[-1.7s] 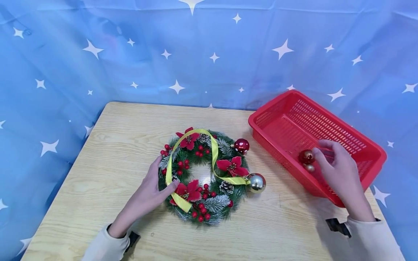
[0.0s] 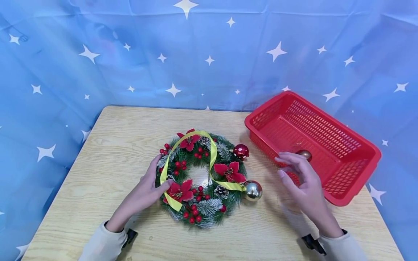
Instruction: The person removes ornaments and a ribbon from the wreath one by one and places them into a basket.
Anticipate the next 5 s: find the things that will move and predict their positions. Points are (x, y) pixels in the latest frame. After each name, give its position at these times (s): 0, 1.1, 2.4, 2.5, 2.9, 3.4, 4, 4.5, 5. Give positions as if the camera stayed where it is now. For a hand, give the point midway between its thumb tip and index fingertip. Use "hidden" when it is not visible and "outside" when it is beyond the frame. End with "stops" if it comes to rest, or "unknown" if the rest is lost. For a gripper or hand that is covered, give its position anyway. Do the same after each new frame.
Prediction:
silver ball ornament: (252, 191) (252, 191) (252, 192) (253, 192) (254, 193) (254, 194) (261, 187) (281, 169) (288, 154)
right hand: (285, 165) (268, 182) (256, 193) (256, 194) (258, 195) (260, 196) (270, 188) (290, 169) (298, 154)

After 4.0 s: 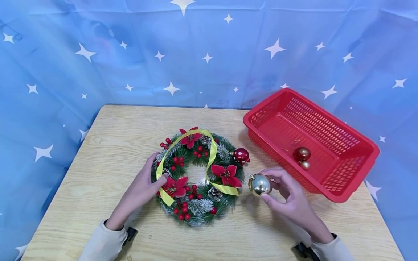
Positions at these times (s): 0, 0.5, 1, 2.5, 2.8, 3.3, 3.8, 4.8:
silver ball ornament: (260, 185) (280, 167) (288, 152) (298, 125) (299, 124) (302, 121) (304, 123) (307, 128)
right hand: (268, 186) (288, 167) (297, 152) (303, 126) (303, 124) (306, 122) (306, 123) (306, 129)

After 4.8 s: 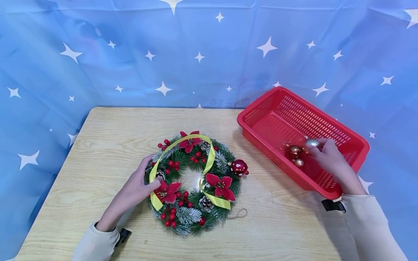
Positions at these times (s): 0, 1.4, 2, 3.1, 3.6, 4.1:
silver ball ornament: (313, 146) (303, 156) (301, 152) stops
right hand: (313, 145) (311, 147) (312, 142) (298, 154) (282, 161) (270, 167)

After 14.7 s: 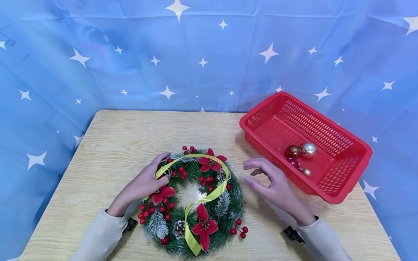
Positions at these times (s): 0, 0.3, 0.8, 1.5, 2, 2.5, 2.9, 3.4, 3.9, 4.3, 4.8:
yellow satin ribbon: (223, 165) (223, 165) (223, 165) (225, 165) (233, 164) (250, 153) (265, 143) (281, 135) (285, 141) (296, 142) (303, 147)
left hand: (175, 164) (169, 167) (163, 178) (168, 173) (169, 171) stops
right hand: (251, 173) (240, 176) (232, 175) (232, 175) (245, 171) (264, 159) (284, 150) (307, 142) (330, 137) (342, 140) (349, 146)

